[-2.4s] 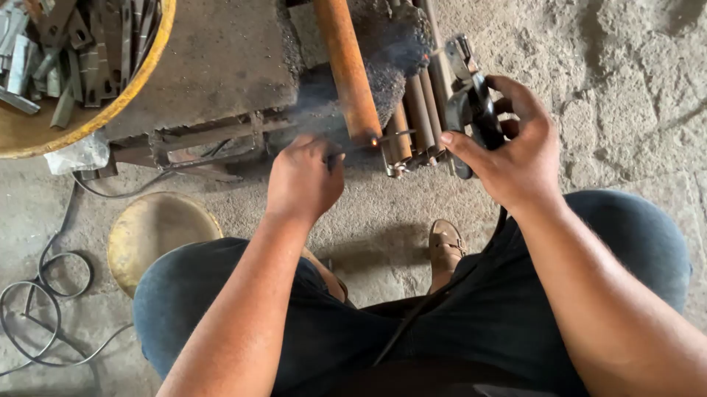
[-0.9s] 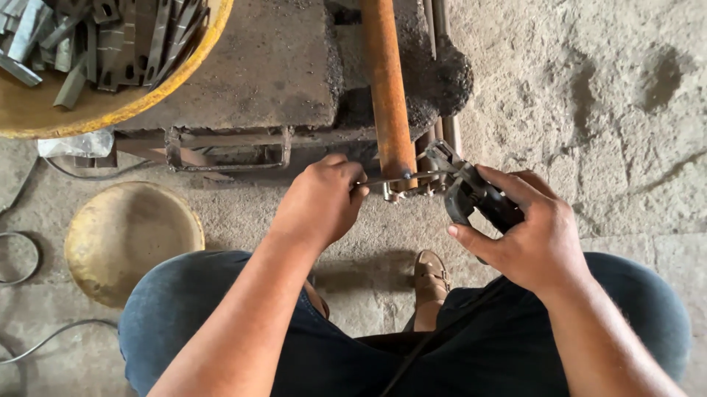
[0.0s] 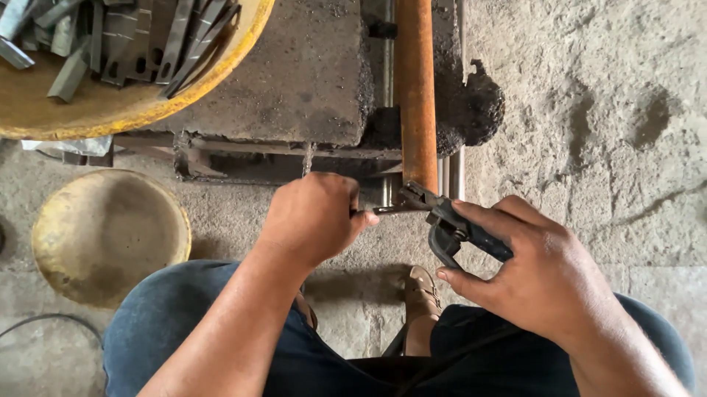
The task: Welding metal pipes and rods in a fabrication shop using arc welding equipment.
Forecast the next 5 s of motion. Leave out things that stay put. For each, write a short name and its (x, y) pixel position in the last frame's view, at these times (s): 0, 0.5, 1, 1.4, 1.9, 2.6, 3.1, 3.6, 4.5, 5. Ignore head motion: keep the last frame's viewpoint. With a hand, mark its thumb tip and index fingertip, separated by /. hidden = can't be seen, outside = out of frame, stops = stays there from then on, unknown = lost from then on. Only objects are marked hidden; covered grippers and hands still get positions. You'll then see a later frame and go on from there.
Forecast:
black electrode holder: (455, 224) (447, 223) (449, 228) (453, 232) (469, 225) (506, 218) (494, 228) (501, 233) stops
flat dark metal bracket: (395, 208) (391, 208) (391, 210) (392, 212) (393, 214) (419, 207) stops
left hand: (379, 220)/(342, 210) (380, 222)/(352, 208) (370, 215)/(352, 203) (358, 206)/(350, 196) (373, 225)/(345, 209) (386, 332)/(364, 289) (392, 326)/(369, 288) (393, 320)/(368, 284) stops
right hand: (447, 277)/(460, 206) (439, 273)/(453, 205) (444, 276)/(450, 209) (442, 279)/(449, 210) (461, 274)/(479, 208) (493, 266)/(516, 205) (480, 270)/(502, 210) (482, 269)/(503, 211) (486, 272)/(497, 210) (481, 274)/(506, 215)

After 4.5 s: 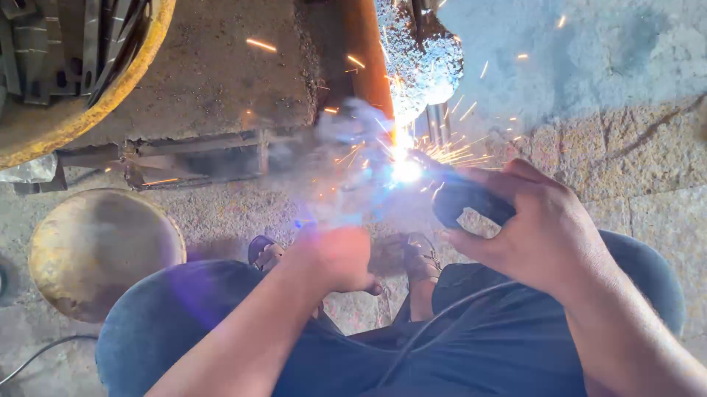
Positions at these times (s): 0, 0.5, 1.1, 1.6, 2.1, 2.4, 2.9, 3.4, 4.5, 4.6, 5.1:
black electrode holder: (464, 194) (464, 190) (481, 160) (442, 222) (420, 205) (420, 205) (423, 205) (426, 206) (455, 191) (458, 190) (596, 148)
left hand: (375, 295)/(350, 264) (373, 295)/(350, 261) (378, 299)/(352, 266) (390, 348)/(386, 299) (381, 325)/(386, 249) (383, 327)/(387, 250) (383, 323)/(393, 243) (380, 324)/(391, 279) (385, 308)/(384, 261) (392, 303)/(390, 276) (352, 267)/(329, 240)
right hand: (454, 233)/(457, 167) (451, 236)/(470, 171) (457, 202)/(495, 136) (414, 258)/(455, 206) (393, 241)/(432, 189) (391, 238)/(431, 189) (404, 233)/(428, 189) (397, 230)/(437, 185) (408, 231)/(443, 182) (423, 220)/(463, 171) (620, 168)/(562, 156)

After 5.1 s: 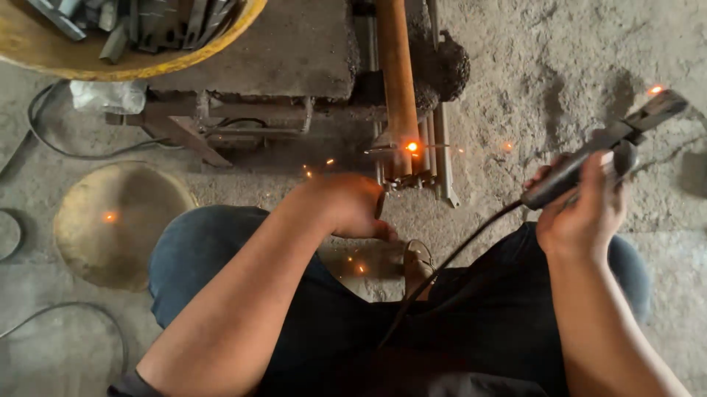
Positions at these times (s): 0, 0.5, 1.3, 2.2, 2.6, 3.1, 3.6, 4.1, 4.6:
black electrode holder: (602, 149) (471, 125) (453, 141) hidden hidden (475, 133) (454, 128) (422, 130) (416, 116)
long welding rod: hidden hidden hidden hidden hidden (79, 145) (136, 297) (342, 230) (339, 197)
left hand: (396, 241)/(371, 223) (170, 120)/(155, 116) (108, 73)/(73, 69) (60, 29)/(57, 43) (72, 63)/(68, 64) (75, 217)/(74, 228) (133, 165)/(142, 168) (369, 164)/(374, 153) (352, 139)/(360, 131)
right hand: (622, 162)/(574, 157) (444, 147)/(479, 102) (435, 163)/(464, 125) unknown

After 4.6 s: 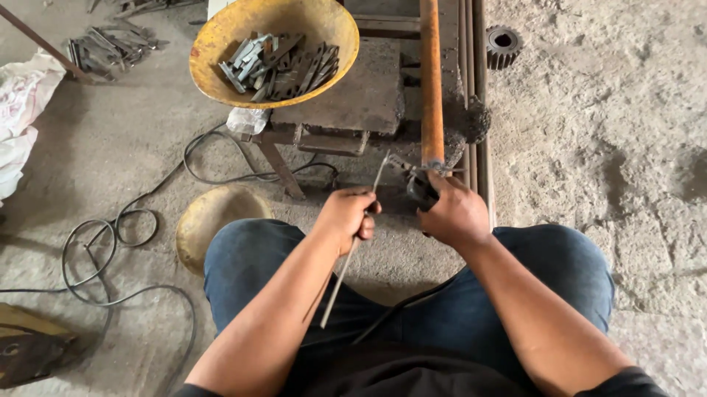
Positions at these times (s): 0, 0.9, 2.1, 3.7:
black electrode holder: (418, 184) (435, 175) (435, 175) (508, 219)
long welding rod: (353, 243) (309, 199) (298, 197) (393, 119)
left hand: (368, 197)/(378, 194) (341, 187)/(349, 173) (343, 187)/(350, 171) (359, 117)/(342, 116)
right hand: (424, 207)/(432, 167) (427, 204)/(428, 185) (426, 202)/(431, 186) (497, 251)/(487, 208)

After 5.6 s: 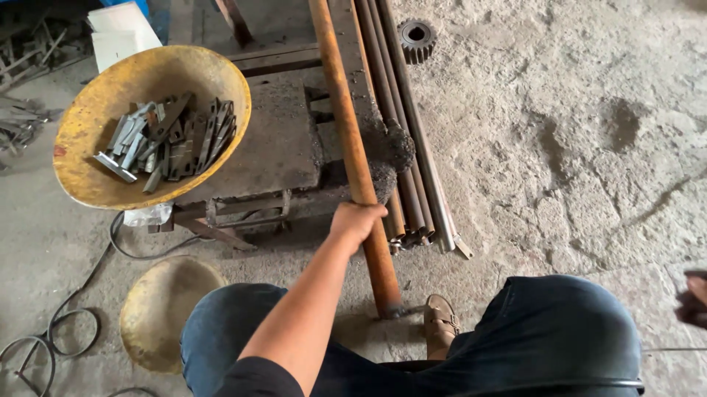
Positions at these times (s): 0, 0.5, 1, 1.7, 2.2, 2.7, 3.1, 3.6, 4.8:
long rusty orange pipe: (351, 149) (353, 115) (429, 99) (458, 162) (450, 212) (436, 217) (441, 214) (443, 217) (454, 207)
flat dark metal bracket: (395, 314) (387, 304) (509, 278) outside outside outside hidden hidden hidden
left hand: (385, 212)/(374, 215) (391, 218)/(371, 214) (418, 228)/(390, 211) (245, 143)/(255, 145) (330, 200)/(324, 200) (394, 215)/(366, 208) (396, 201)/(391, 200) (396, 204)/(383, 203) (413, 197)/(407, 196)

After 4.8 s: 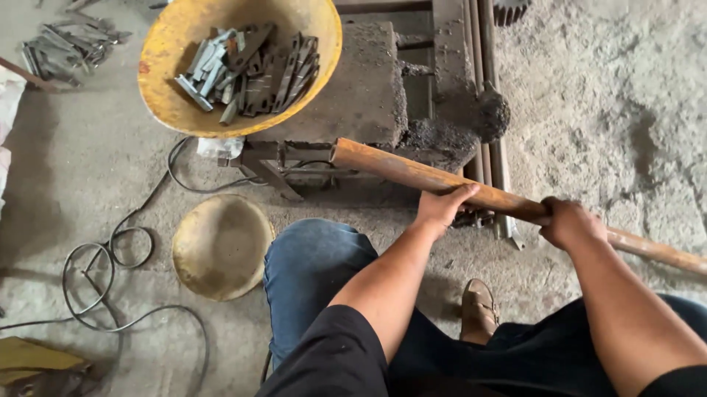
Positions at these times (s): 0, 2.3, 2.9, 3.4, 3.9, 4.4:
black electrode holder: hidden hidden hidden (645, 178) (546, 264) (535, 288)
long rusty orange pipe: (519, 207) (550, 206) stops
long welding rod: hidden hidden hidden hidden (482, 163) (469, 193)
small silver metal channel piece: hidden (218, 74) (295, 61) (377, 132) (380, 136) (383, 135)
left hand: (476, 187)/(466, 185) (198, 90)/(189, 85) (276, 82)/(272, 80) (369, 149)/(370, 154) (376, 149)/(373, 158) (376, 147)/(375, 157)

